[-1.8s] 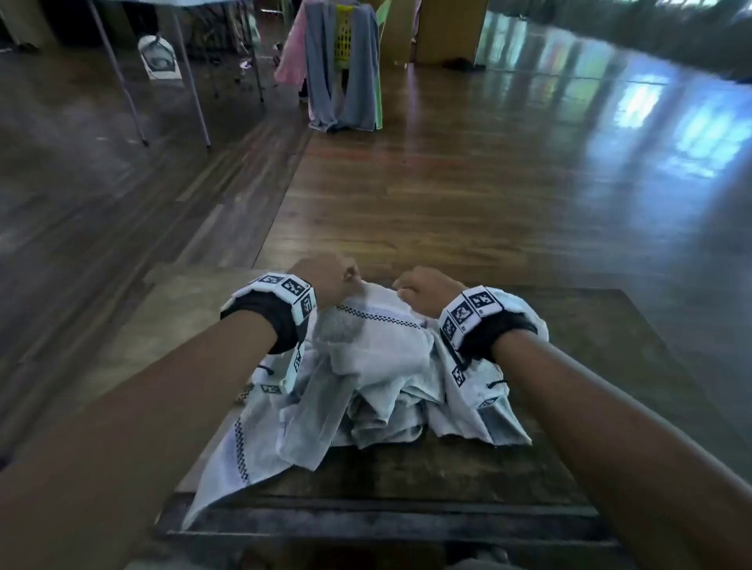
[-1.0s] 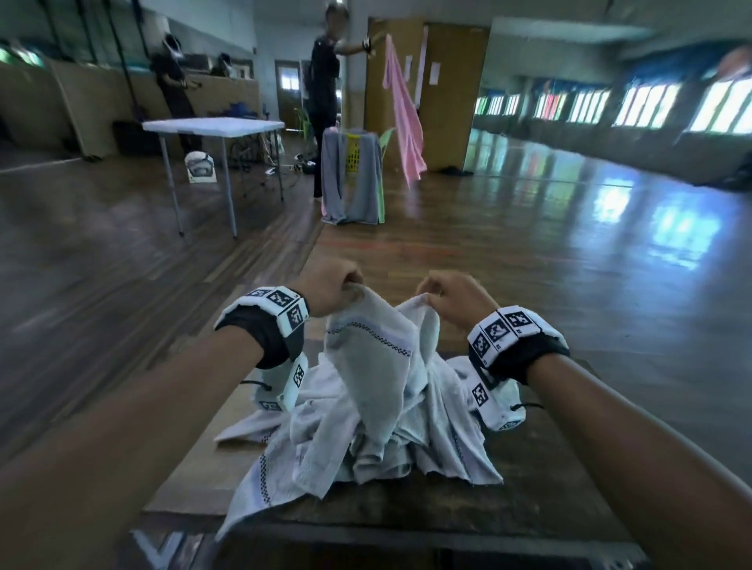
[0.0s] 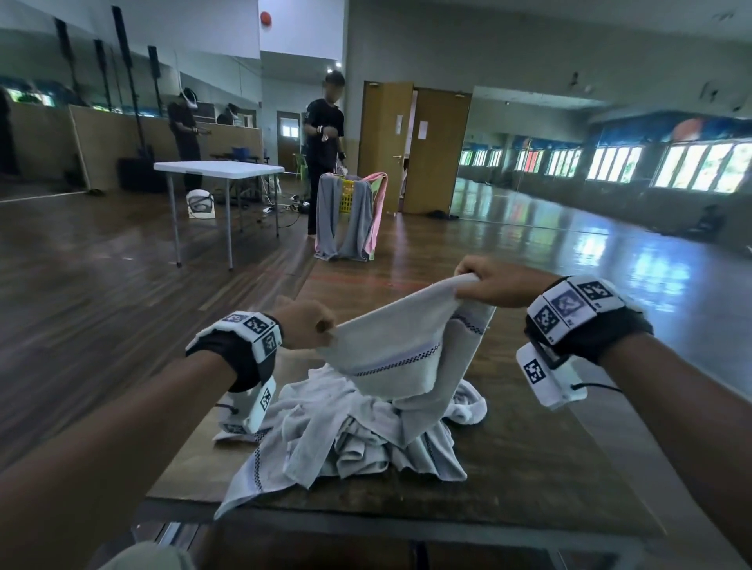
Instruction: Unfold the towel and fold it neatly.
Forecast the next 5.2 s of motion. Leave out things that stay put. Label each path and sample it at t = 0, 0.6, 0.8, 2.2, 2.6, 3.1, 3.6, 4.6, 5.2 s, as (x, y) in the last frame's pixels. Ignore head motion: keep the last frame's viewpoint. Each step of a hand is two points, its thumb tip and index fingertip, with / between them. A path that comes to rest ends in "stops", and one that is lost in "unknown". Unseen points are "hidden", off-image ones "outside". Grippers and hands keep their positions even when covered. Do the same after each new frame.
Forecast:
white towel with checkered stripe: (411, 353) (409, 303) (399, 253) (388, 199) (374, 304) (358, 485) (354, 471) (351, 472) (352, 459)
left hand: (333, 336)/(318, 338) (305, 177)/(299, 185) (286, 73)/(278, 83) outside (263, 154)/(255, 159) (269, 452)/(258, 454) (294, 386)/(286, 391) (296, 409)/(285, 407) (314, 373)/(310, 377)
right hand: (453, 289)/(453, 284) (530, 190)/(532, 188) (572, 97)/(582, 97) (554, 24)/(551, 12) (512, 165)/(507, 163) (448, 451)/(445, 453) (421, 405)/(423, 405) (424, 422)/(424, 421) (439, 424)/(439, 424)

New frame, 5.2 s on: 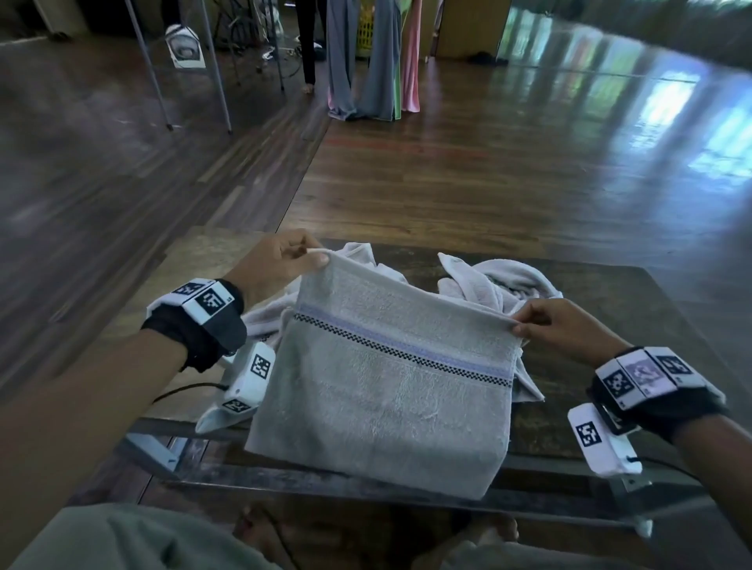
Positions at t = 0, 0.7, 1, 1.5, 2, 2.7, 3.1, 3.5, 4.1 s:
white towel with checkered stripe: (388, 376) (397, 378) (402, 413) (398, 417) (401, 420) (401, 428) (429, 420) (447, 381) (444, 429)
left hand: (327, 258)/(322, 263) (323, 270)/(316, 270) (305, 375)/(299, 374) (323, 373)/(322, 366) (322, 378)/(311, 381) (307, 395)/(305, 390) (277, 329)/(263, 332) (193, 212)/(175, 216) (256, 261)/(245, 257)
right hand: (512, 330)/(512, 330) (536, 316)/(531, 310) (529, 344)/(521, 341) (532, 359)/(526, 358) (533, 369)/(526, 367) (535, 376)/(527, 373) (586, 321)/(570, 313) (748, 258)/outside (662, 280)/(653, 280)

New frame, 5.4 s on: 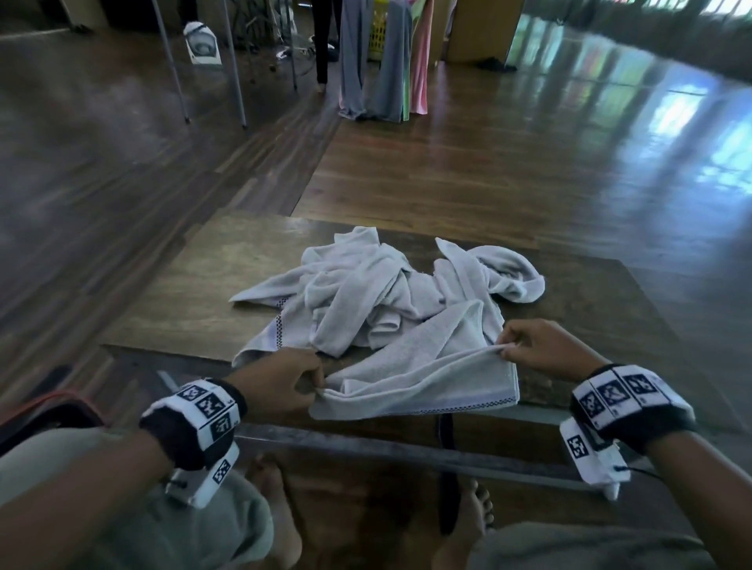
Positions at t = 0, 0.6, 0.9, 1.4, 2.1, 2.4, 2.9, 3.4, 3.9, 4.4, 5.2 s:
white towel with checkered stripe: (423, 370) (405, 327) (423, 137) (413, 278) (400, 296) (398, 297) (407, 283) (404, 344) (410, 228) (390, 295) (403, 256)
left hand: (313, 399)/(318, 394) (313, 290)/(307, 285) outside (294, 259)/(296, 253) (331, 247)/(331, 249) (337, 255)/(337, 257) (308, 250)/(312, 244) (280, 293)/(283, 289) (284, 218)/(293, 214) (308, 319)/(309, 309) (304, 228)/(308, 223)
right hand: (499, 353)/(498, 352) (512, 290)/(510, 289) (600, 53)/(597, 45) (548, 263)/(547, 262) (479, 285)/(479, 282) (474, 283)/(471, 283) (520, 272)/(515, 269) (533, 322)/(518, 304) (535, 248)/(529, 240) (486, 342)/(483, 331) (505, 256)/(507, 254)

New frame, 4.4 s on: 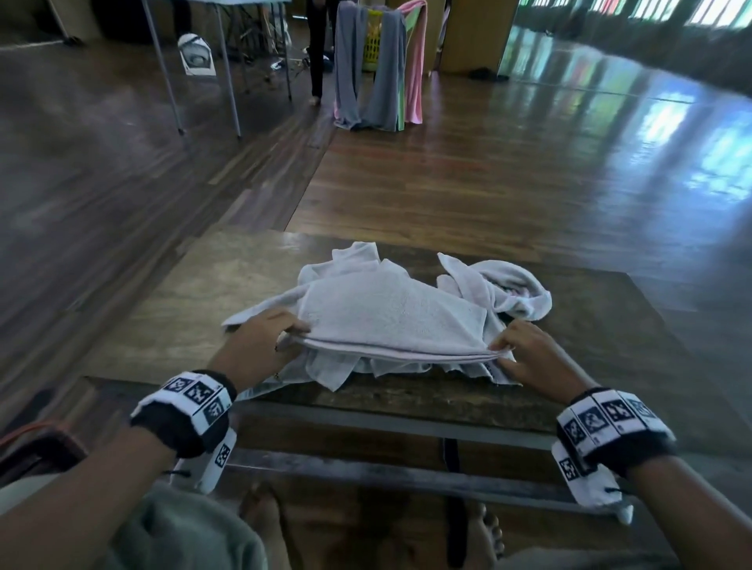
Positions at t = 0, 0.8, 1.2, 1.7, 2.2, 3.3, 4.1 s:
white towel with checkered stripe: (394, 317) (407, 278) (402, 296) (395, 307) (400, 303) (368, 308) (372, 303)
left hand: (306, 346)/(307, 334) (301, 250)/(306, 244) (303, 311)/(308, 307) (323, 343)/(317, 333) (368, 329)/(366, 327) (328, 318)/(313, 321) (301, 309)/(285, 323)
right hand: (495, 366)/(492, 354) (514, 276)/(517, 274) (509, 329)/(509, 324) (482, 362)/(481, 351) (431, 337)/(429, 336) (369, 262)/(373, 271) (319, 228)/(332, 225)

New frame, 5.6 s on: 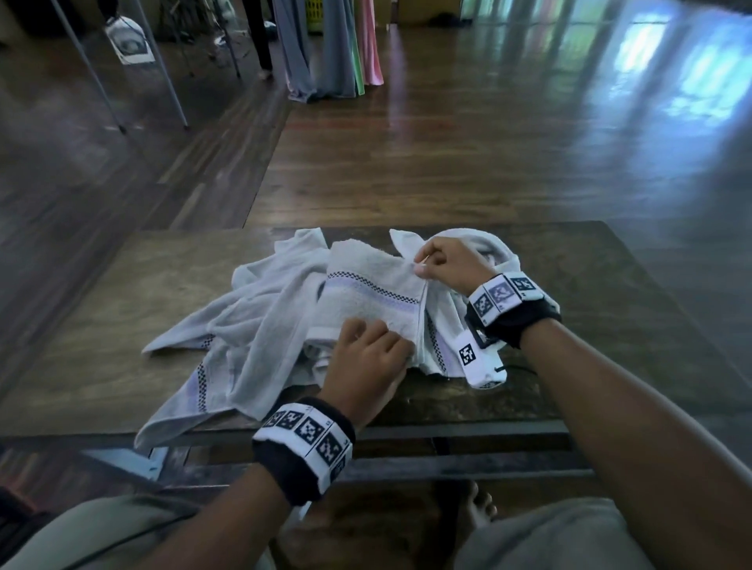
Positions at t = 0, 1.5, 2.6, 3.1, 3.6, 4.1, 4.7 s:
white towel with checkered stripe: (370, 300) (360, 297) (360, 366) (361, 368) (356, 357) stops
left hand: (400, 366)/(405, 360) (328, 251)/(318, 249) (319, 314)/(318, 302) (316, 312)/(313, 314) (303, 303)/(301, 306) (308, 303)/(304, 310) (348, 354)/(325, 316)
right hand: (414, 272)/(417, 265) (439, 287)/(436, 274) (404, 321)/(414, 322) (397, 323)/(395, 313) (392, 302)/(397, 296) (390, 292)/(398, 294) (373, 331)/(381, 299)

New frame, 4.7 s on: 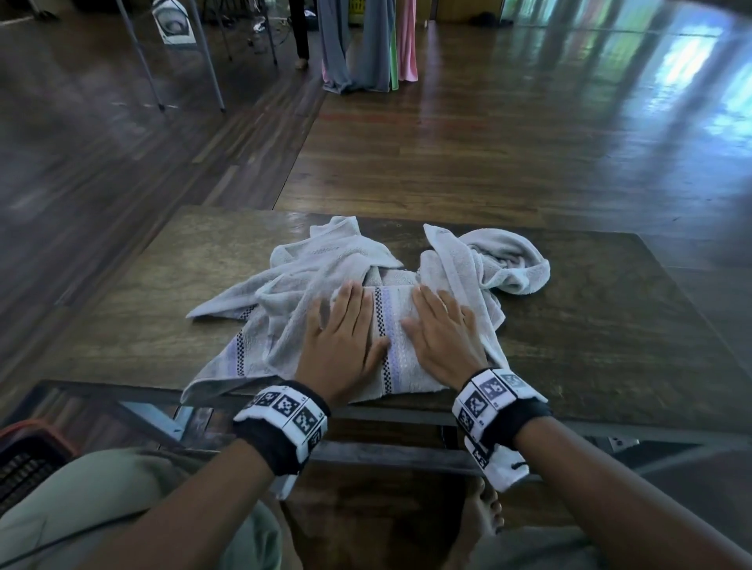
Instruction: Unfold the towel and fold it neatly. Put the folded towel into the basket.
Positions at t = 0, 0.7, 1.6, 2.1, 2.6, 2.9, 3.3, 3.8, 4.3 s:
white towel with checkered stripe: (391, 341) (383, 339) (371, 319) (140, 260) outside outside outside (45, 545) (49, 542)
left hand: (381, 337)/(360, 300) (335, 318)/(324, 303) (302, 281)/(304, 277) outside outside outside outside outside (19, 558)/(4, 545)
right hand: (407, 318)/(416, 288) (419, 318)/(430, 342) (433, 294)/(424, 300) (235, 185)/(235, 185) outside outside outside/(4, 525) (64, 508)/(77, 504) (55, 519)/(54, 498)

